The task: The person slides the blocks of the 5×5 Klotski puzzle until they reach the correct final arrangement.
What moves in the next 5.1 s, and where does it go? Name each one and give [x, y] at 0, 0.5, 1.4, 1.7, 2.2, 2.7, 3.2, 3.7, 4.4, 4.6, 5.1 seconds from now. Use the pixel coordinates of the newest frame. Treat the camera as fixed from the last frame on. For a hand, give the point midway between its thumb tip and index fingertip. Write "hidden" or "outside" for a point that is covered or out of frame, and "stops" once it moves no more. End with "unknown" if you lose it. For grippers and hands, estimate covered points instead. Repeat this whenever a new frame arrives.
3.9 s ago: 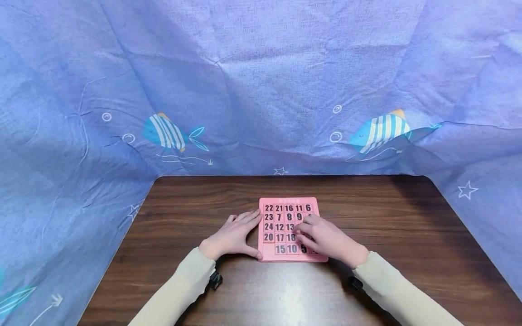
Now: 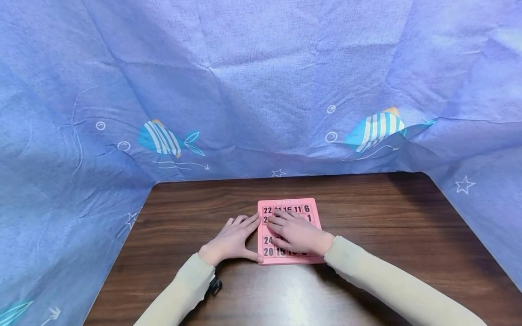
pink tile number 11: [298, 209] [298, 209] [298, 209] [298, 209] [298, 209] [298, 209] [298, 209] [295, 210] [287, 210] stops
right hand: [269, 234] [269, 248] [268, 231] [268, 237] [272, 225] [269, 224] [304, 217] [304, 219] [296, 220] [297, 222] [315, 244]

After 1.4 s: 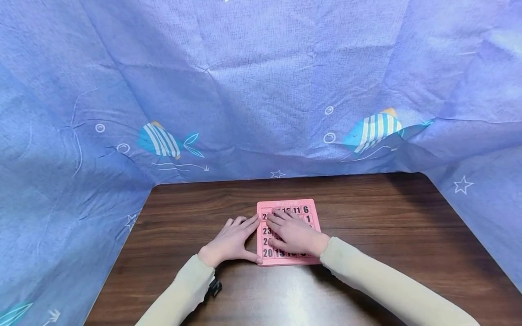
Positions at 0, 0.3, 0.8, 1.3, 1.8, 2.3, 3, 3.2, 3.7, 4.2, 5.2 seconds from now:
right hand: [267, 232] [267, 238] [271, 226] [268, 225] [303, 218] [303, 219] [295, 220] [296, 223] [314, 244] [321, 263] [319, 257]

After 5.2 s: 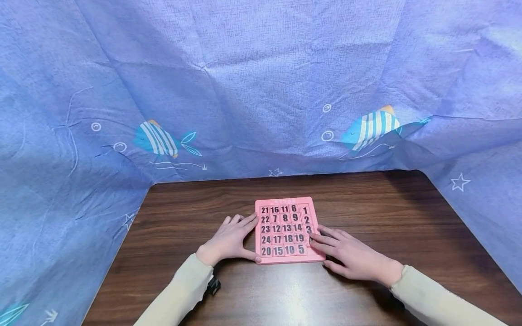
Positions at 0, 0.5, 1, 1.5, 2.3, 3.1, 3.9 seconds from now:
right hand: [317, 254] [316, 249] [292, 255] [277, 265] [285, 262] [272, 265] [270, 241]

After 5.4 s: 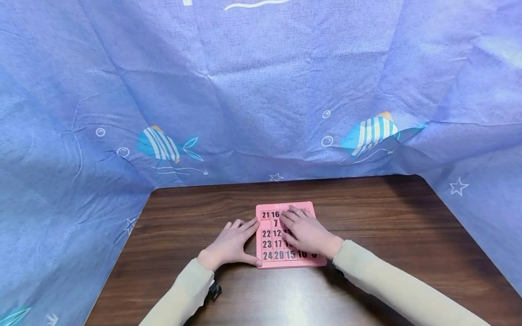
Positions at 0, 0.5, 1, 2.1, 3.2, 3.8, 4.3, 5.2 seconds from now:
right hand: [281, 228] [281, 227] [264, 230] [288, 225] [285, 224] [307, 220] [299, 222] [310, 228]

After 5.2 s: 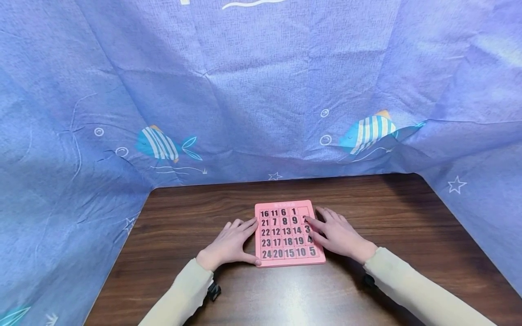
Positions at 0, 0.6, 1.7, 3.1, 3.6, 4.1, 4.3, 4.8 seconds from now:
pink tile number 4: [310, 239] [310, 239] [310, 239] [310, 239] [310, 239] [307, 229] stops
right hand: [309, 227] [306, 224] [313, 237] [312, 239] [316, 253] [313, 243] [314, 242] [320, 265]

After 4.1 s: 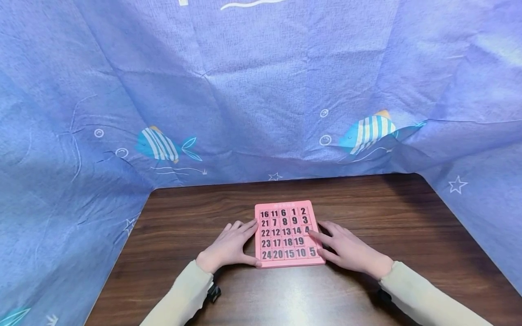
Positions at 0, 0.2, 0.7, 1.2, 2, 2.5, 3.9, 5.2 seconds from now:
pink tile number 5: [312, 252] [312, 252] [312, 252] [311, 245] [309, 240] stops
right hand: [313, 244] [314, 243] [320, 266] [318, 260] [304, 269] [311, 270] [296, 270] [280, 271]

